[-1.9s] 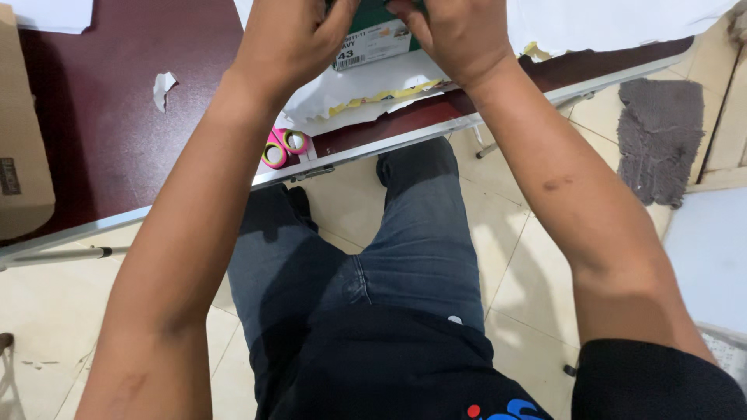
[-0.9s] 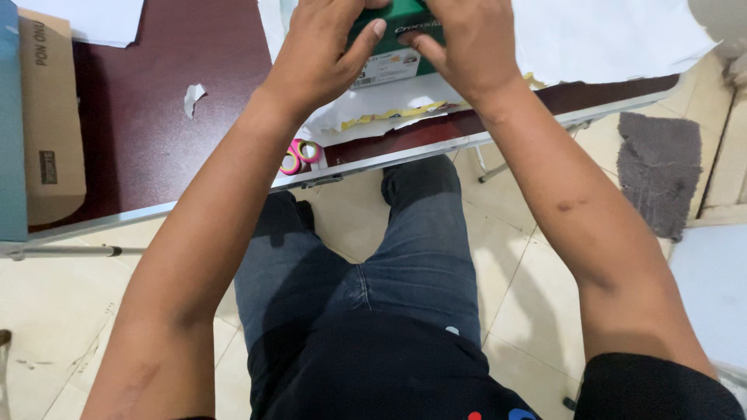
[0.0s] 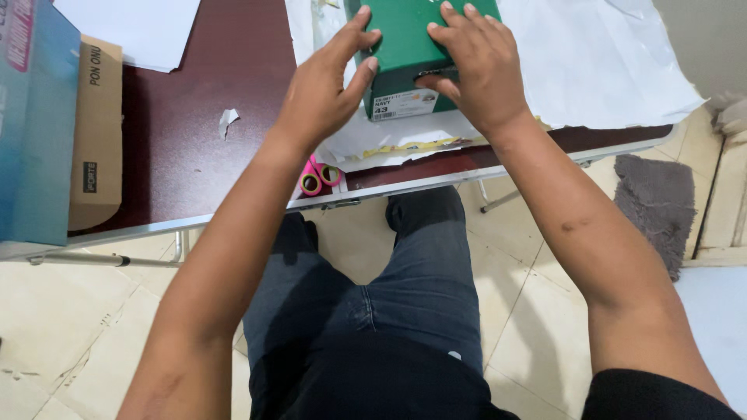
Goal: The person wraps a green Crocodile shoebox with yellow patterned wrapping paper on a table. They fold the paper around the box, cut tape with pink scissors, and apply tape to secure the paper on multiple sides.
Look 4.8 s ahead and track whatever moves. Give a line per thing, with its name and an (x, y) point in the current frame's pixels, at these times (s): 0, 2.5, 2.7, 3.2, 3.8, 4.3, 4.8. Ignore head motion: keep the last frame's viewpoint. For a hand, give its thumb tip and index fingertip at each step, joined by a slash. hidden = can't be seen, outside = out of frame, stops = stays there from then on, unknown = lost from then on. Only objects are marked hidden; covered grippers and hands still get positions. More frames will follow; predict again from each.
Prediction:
green Crocodile shoebox: (409, 41) (436, 8) outside (444, 7) (434, 6) outside outside
yellow patterned wrapping paper: (554, 61) (554, 61) (554, 61) (554, 61) (554, 61) (554, 61) outside
left hand: (373, 63)/(371, 30) outside outside outside (406, 38)/(375, 22) (421, 56)/(381, 21) (344, 75)/(313, 71)
right hand: (428, 84)/(439, 33) (351, 91)/(434, 42) (455, 28)/(486, 8) (506, 10)/(500, 5) (503, 46)/(500, 42) (395, 11)/outside (389, 48)/outside

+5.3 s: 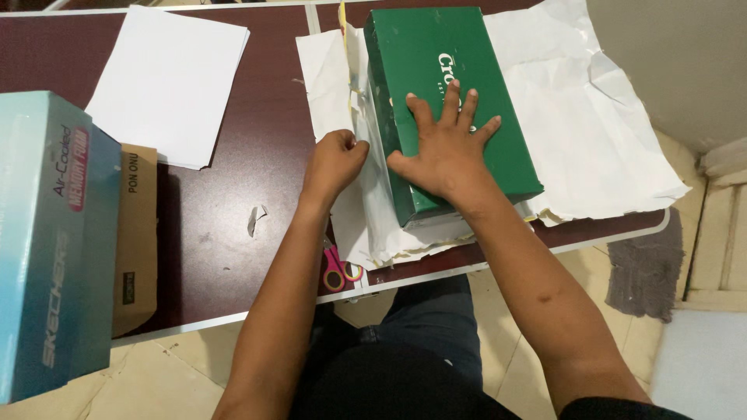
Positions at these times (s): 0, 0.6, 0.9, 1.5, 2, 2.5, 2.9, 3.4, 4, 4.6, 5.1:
green Crocodile shoebox: (449, 99) (449, 99) (451, 101) (446, 100) (449, 105) (451, 108) (445, 108) (445, 105) (454, 104) (448, 115) (450, 113)
yellow patterned wrapping paper: (554, 123) (552, 117) (554, 118) (550, 119) (558, 129) (562, 130) (559, 130) (578, 136) (605, 129) (565, 140) (560, 136)
left hand: (361, 148)/(352, 161) (377, 134)/(382, 141) (381, 135)/(377, 114) (354, 122)/(392, 105) (381, 113)/(357, 102) (361, 100)/(369, 85) (371, 87)/(368, 72) (390, 69)/(376, 65) (398, 71)/(402, 64) (389, 64)/(366, 59) (391, 61)/(368, 56)
right hand: (394, 162)/(414, 98) (392, 162)/(412, 98) (390, 159)/(414, 97) (392, 157)/(413, 95) (394, 158)/(396, 94) (392, 162)/(396, 96) (387, 155)/(393, 95) (388, 153)/(398, 100) (399, 145)/(420, 103) (384, 162)/(410, 100) (396, 141)/(408, 95)

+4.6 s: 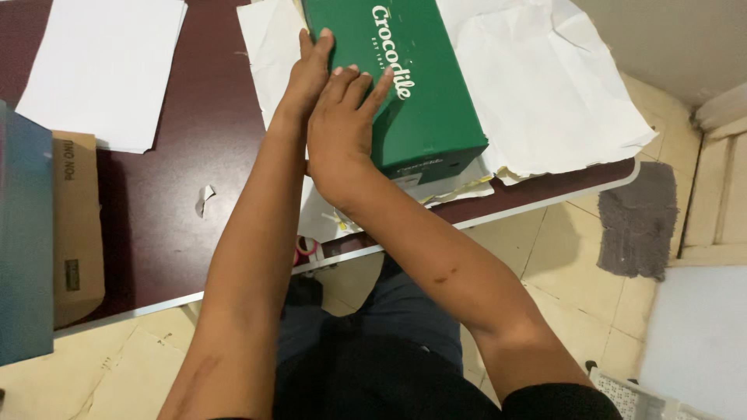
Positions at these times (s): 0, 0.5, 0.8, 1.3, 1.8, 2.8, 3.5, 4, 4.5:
green Crocodile shoebox: (397, 82) (400, 79) (398, 75) (404, 49) (386, 44) (387, 61) (393, 63) (398, 61) (396, 70)
yellow patterned wrapping paper: (514, 91) (513, 82) (512, 71) (516, 54) (384, 112) (391, 113) (391, 114) (394, 117) (389, 135)
left hand: (325, 32)/(307, 31) (328, 28)/(309, 28) (323, 34)/(303, 35) (329, 36)/(293, 47) (351, 74)/(311, 64) (319, 116)/(340, 43) (310, 107)/(339, 41) (311, 116)/(342, 41) (326, 134)/(344, 42)
right hand: (331, 141)/(345, 69) (344, 117)/(346, 64) (348, 120)/(342, 68) (378, 132)/(351, 65) (431, 126)/(393, 67) (454, 119)/(430, 52) (461, 122)/(458, 62) (466, 123)/(463, 62) (454, 146)/(460, 59)

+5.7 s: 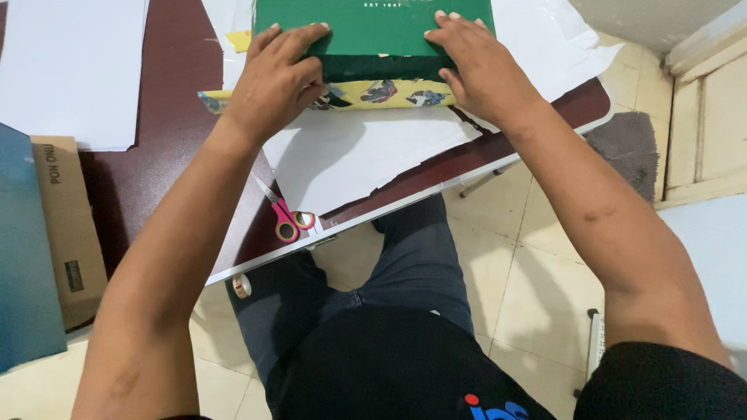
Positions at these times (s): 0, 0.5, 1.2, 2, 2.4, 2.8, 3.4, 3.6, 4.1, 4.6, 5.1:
green Crocodile shoebox: (376, 33) (377, 31) (381, 35) (377, 36) (375, 42) (360, 103) stops
yellow patterned wrapping paper: (379, 94) (381, 93) (382, 90) (382, 89) (379, 96) (362, 147) stops
small tape roll: (240, 285) (240, 285) (240, 285) (240, 285) (240, 285) (240, 285) (240, 285) (240, 285) (263, 294) (262, 297) (266, 300)
left hand: (323, 90)/(311, 83) (324, 87)/(335, 29) (336, 93)/(332, 35) (332, 82)/(328, 38) (330, 87)/(324, 34) (256, 85)/(241, 50) (240, 309)/(238, 306) (250, 304)/(246, 297) (266, 287)/(273, 289) (265, 287)/(268, 278) (264, 290)/(269, 281)
right hand: (443, 74)/(431, 36) (430, 108)/(427, 30) (437, 85)/(431, 36) (435, 81)/(431, 34) (439, 85)/(430, 31) (407, 119)/(403, 62) (307, 304)/(300, 294) (291, 311)/(272, 291) (277, 306)/(274, 294) (285, 306)/(278, 295) (302, 233)/(322, 223)

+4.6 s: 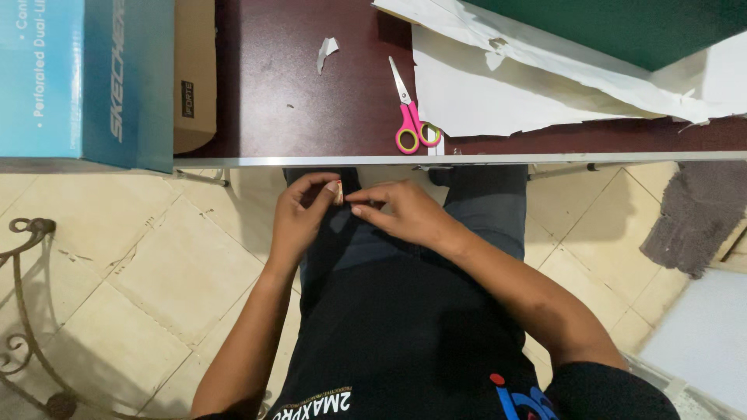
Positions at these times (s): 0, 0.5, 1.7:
pink scissors: (409, 113) (404, 115) (400, 197)
right hand: (357, 211)/(349, 198) (408, 144)/(430, 144) (433, 198)/(428, 206)

